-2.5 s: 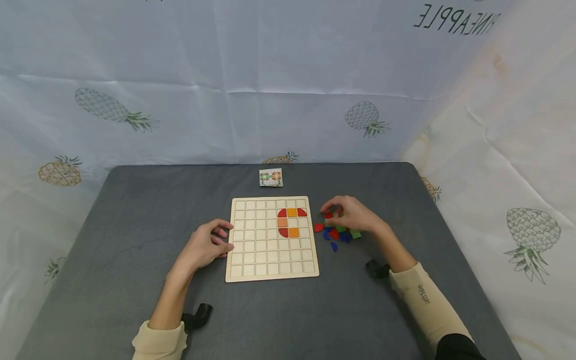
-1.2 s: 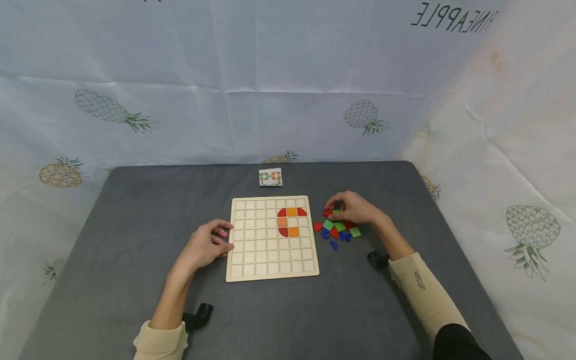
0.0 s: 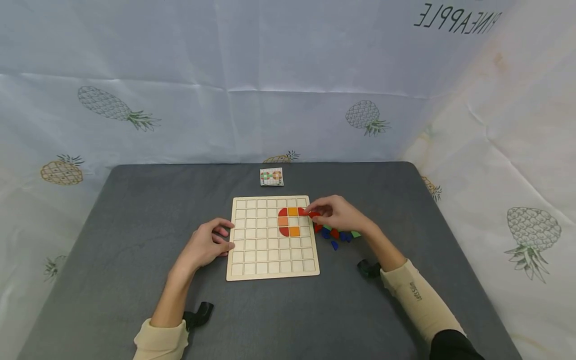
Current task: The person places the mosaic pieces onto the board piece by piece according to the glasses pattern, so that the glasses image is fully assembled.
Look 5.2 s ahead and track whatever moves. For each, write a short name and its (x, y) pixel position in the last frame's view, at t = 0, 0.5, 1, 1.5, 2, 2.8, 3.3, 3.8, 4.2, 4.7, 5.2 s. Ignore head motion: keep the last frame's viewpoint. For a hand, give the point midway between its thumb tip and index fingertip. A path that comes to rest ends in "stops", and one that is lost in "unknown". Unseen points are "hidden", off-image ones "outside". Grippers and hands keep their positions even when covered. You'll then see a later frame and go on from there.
red quarter-circle tile: (312, 214) (308, 224) (304, 229) stops
right hand: (309, 219) (306, 229) (308, 230) (306, 232) (305, 234) (324, 222) (343, 215) (348, 216) (347, 216) (346, 215) (340, 215)

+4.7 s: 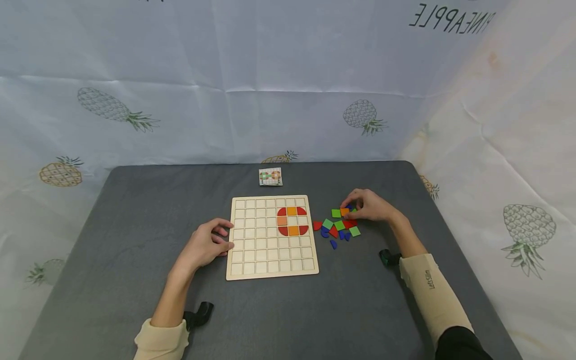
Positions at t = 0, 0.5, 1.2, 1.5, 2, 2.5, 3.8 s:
orange square tile: (345, 211) (338, 210) (307, 218) stops
right hand: (345, 214) (338, 214) (306, 223) (303, 224) (302, 223) (312, 222) (347, 208)

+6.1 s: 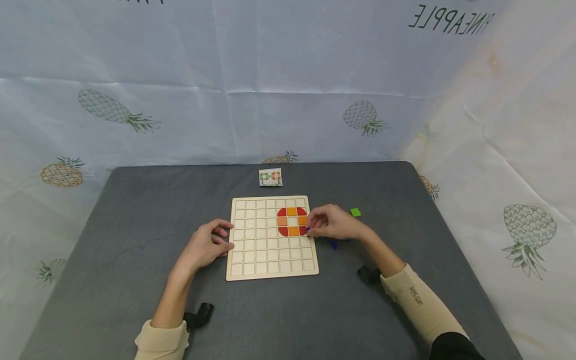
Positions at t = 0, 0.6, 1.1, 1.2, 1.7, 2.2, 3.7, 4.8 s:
blue semicircle tile: (308, 230) (305, 242) stops
blue semicircle tile: (325, 231) (325, 231) (325, 231) (325, 231) (325, 231) (325, 231) (326, 229) (309, 244)
right hand: (308, 234) (305, 243) (309, 238) (313, 236) (325, 233) (327, 234) (325, 234) (309, 248)

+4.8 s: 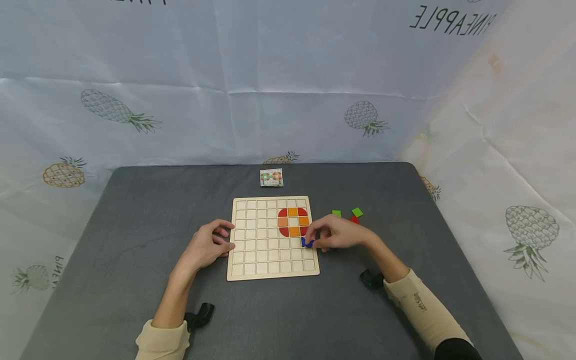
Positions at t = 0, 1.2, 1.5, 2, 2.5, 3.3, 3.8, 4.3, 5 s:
blue semicircle tile: (325, 236) (325, 236) (325, 236) (325, 236) (325, 236) (325, 235) (324, 235) (312, 242) (299, 266)
right hand: (310, 248) (306, 256) (306, 257) (315, 242) (326, 239) (325, 239) (324, 240) (312, 247) (299, 270)

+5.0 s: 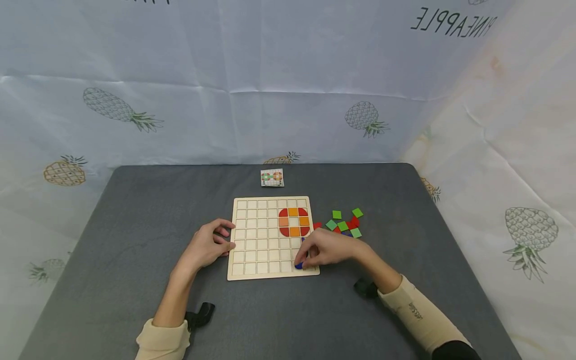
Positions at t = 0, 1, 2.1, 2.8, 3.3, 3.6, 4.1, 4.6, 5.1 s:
green square tile: (337, 214) (337, 214) (337, 214) (336, 212) (335, 210) (329, 208) (305, 211) (282, 218) (271, 218)
right hand: (299, 270) (300, 270) (331, 221) (339, 215) (338, 214) (331, 212) (304, 214) (282, 221) (271, 221)

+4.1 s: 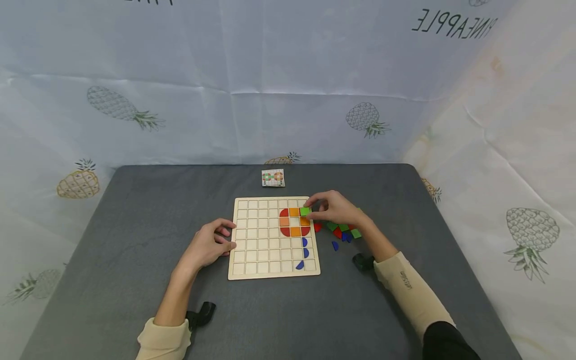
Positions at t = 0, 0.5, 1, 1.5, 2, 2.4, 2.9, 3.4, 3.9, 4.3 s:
green square tile: (306, 212) (283, 219) (273, 219) stops
light green square tile: (332, 226) (332, 226) (332, 226) (332, 226) (332, 226) (332, 226) (329, 222) (328, 217) (328, 218) (323, 212)
right hand: (306, 215) (283, 222) (273, 223) (271, 221) (285, 216) (311, 213) (328, 224) (329, 221) (332, 222) (326, 217)

